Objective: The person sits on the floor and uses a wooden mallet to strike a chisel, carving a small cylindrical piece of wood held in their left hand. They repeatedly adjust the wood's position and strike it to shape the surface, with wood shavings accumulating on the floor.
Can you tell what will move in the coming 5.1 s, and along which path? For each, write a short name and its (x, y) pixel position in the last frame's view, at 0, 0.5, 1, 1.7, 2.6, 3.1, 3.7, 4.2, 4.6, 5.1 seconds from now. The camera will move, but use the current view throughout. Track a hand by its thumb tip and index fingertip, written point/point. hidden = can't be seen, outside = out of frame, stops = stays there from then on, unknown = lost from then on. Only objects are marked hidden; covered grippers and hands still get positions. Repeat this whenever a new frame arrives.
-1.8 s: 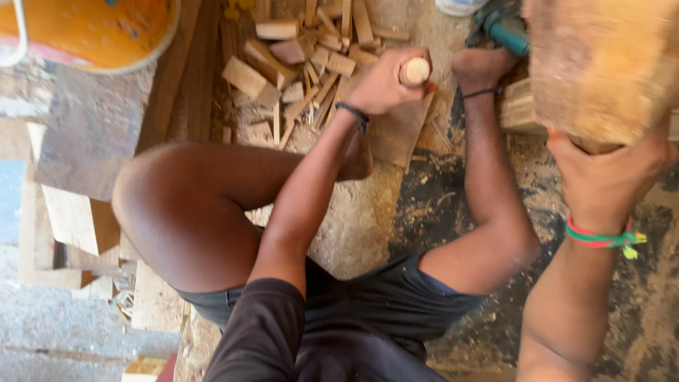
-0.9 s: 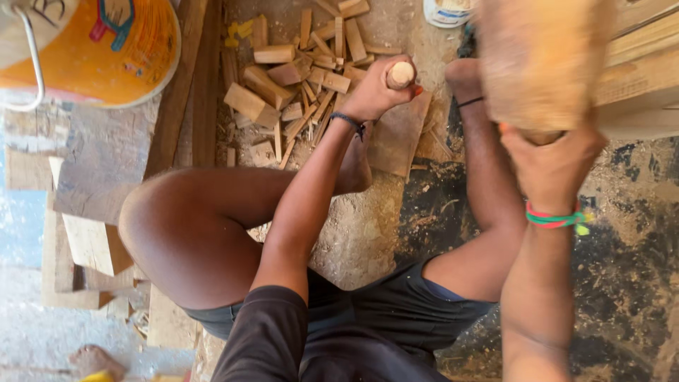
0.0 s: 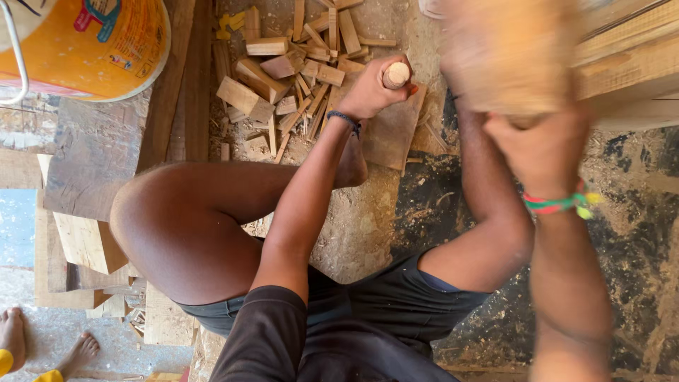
wooden mallet: (511, 58) (477, 60) (437, 110) (440, 104) stops
chisel with round wooden handle: (396, 75) (392, 89) (365, 72) (320, 65) (369, 172) (349, 100) (350, 77) (361, 80) (393, 90) (450, 104)
small wooden peg: hidden hidden hidden (390, 117) (410, 180) (406, 128) (371, 115) (380, 124) hidden hidden
left hand: (410, 93)/(404, 82) (404, 97)/(401, 87) (388, 84)/(380, 81) (356, 53)/(341, 61) (418, 173)/(392, 171) (385, 93)/(364, 98) (382, 71)/(365, 74) (393, 75)/(375, 77) (426, 92)/(409, 88) (459, 121)/(452, 107)
right hand: (485, 112)/(511, 92) (475, 132)/(505, 110) (422, 158)/(429, 154) (394, 129)/(405, 107) (414, 182)/(408, 168) (404, 135)/(401, 125) (375, 121)/(372, 109) (376, 121)/(373, 110) (401, 126)/(400, 126) (450, 128)/(443, 129)

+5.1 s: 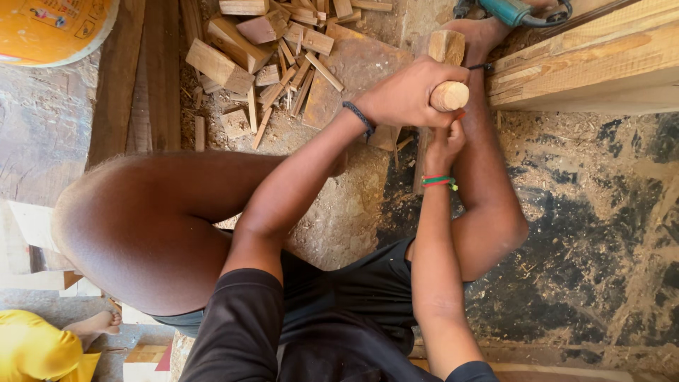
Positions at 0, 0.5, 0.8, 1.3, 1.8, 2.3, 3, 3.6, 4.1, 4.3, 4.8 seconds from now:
chisel with round wooden handle: (449, 97) (438, 84) (438, 88) (438, 92) (438, 96) (426, 103) (441, 113) (457, 123) (450, 124) (447, 117) (437, 101)
left hand: (457, 117)/(450, 100) (444, 109)/(441, 91) (443, 113)/(446, 97) (429, 120)/(442, 97) (435, 120)/(440, 104) (428, 129)/(434, 114) (414, 127)/(424, 113) (457, 146)/(462, 125) (445, 150)/(452, 130) (445, 143)/(449, 123) (436, 128)/(443, 109)
right hand: (444, 115)/(437, 115) (485, 79)/(476, 74) (557, 66)/(557, 55) (373, 42)/(420, 61) (423, 71)/(451, 82) (450, 23)/(439, 58) (400, 63)/(408, 87) (509, 86)/(481, 88) (570, 83)/(528, 71) (542, 80)/(511, 63) (471, 77)/(474, 83)

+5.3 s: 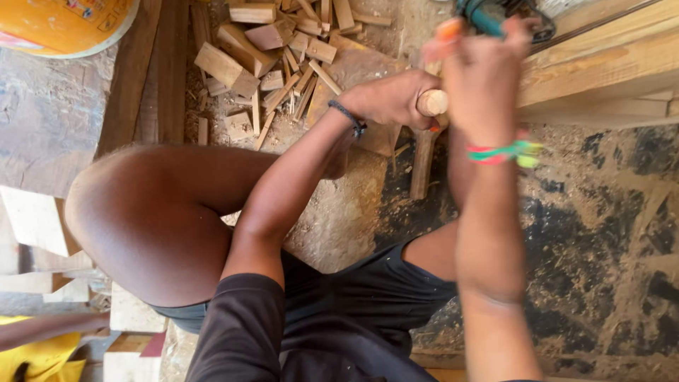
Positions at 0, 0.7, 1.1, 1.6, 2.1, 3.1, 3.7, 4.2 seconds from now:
chisel with round wooden handle: (432, 103) (416, 93) (426, 101) (412, 102) hidden hidden (415, 96) hidden
left hand: (427, 129)/(437, 111) (419, 117)/(425, 100) (421, 127)/(427, 110) (417, 127)/(416, 109) (402, 110)/(416, 91) (395, 122)/(409, 105) (432, 120)/(427, 106) (413, 126)/(426, 109)
right hand: (445, 33)/(431, 50) (406, 33)/(394, 50) (421, 75)/(432, 79) outside (368, 41)/(398, 64) (370, 47)/(388, 71) (510, 44)/(506, 34) (396, 26)/(390, 28)

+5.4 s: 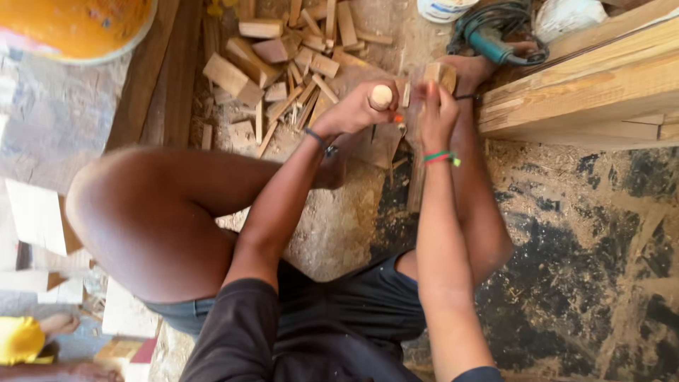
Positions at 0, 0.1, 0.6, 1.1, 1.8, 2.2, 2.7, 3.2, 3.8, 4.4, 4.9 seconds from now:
chisel with round wooden handle: (380, 98) (381, 79) (377, 80) (391, 95) (413, 104) (420, 105) (426, 105) (428, 81) (439, 93) (424, 98) (421, 108)
left hand: (393, 122)/(392, 114) (401, 98)/(392, 89) (419, 103)/(400, 89) (423, 114)/(410, 99) (433, 121)/(423, 102) (436, 126)/(431, 108) (428, 135)/(430, 116) (430, 107)/(434, 92) (436, 123)/(445, 104) (427, 127)/(432, 108) (420, 135)/(436, 106)
right hand: (432, 88)/(420, 93) (421, 105)/(419, 102) (367, 128)/(368, 113) (373, 114)/(380, 106) (370, 117)/(383, 105) (389, 141)/(393, 139) (437, 133)/(431, 133) (534, 63)/(521, 60) (499, 84)/(492, 69) (417, 82)/(438, 79) (387, 40)/(417, 46)

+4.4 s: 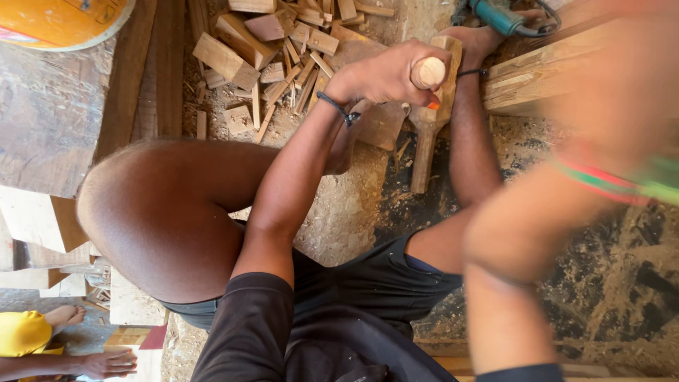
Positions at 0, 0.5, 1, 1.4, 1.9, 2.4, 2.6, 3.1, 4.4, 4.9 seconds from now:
chisel with round wooden handle: (428, 73) (425, 84) (413, 80) (402, 76) (404, 80) (406, 83) (405, 85) (402, 90) hidden (385, 97)
left hand: (431, 104)/(436, 84) (423, 113)/(441, 82) (411, 119)/(419, 102) (411, 107)/(415, 90) (407, 111)/(409, 95) (405, 112)/(410, 94) (399, 109)/(403, 92) (407, 118)/(409, 99) (403, 113)/(409, 97) (389, 120)/(399, 105)
right hand: (436, 58)/(453, 53) (399, 10)/(428, 17) (356, 40)/(397, 55) unknown

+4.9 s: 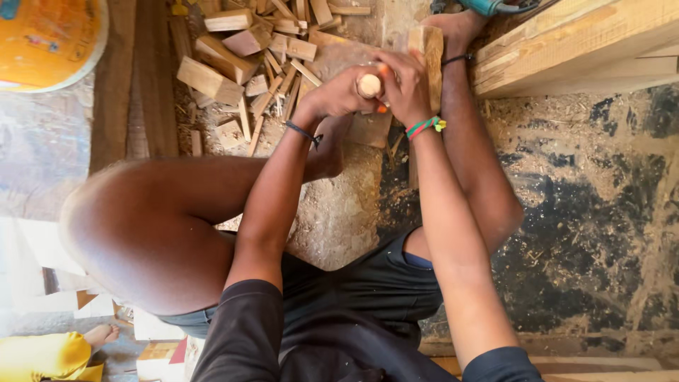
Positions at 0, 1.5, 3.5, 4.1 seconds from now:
chisel with round wooden handle: (368, 86) (409, 104) (370, 32) (218, 26)
left hand: (376, 109)/(383, 92) (440, 134)/(422, 119) (407, 27)/(387, 22) outside
right hand: (385, 63)/(376, 57) (475, 148)/(456, 125) (431, 111)/(426, 112) (322, 84)/(325, 66)

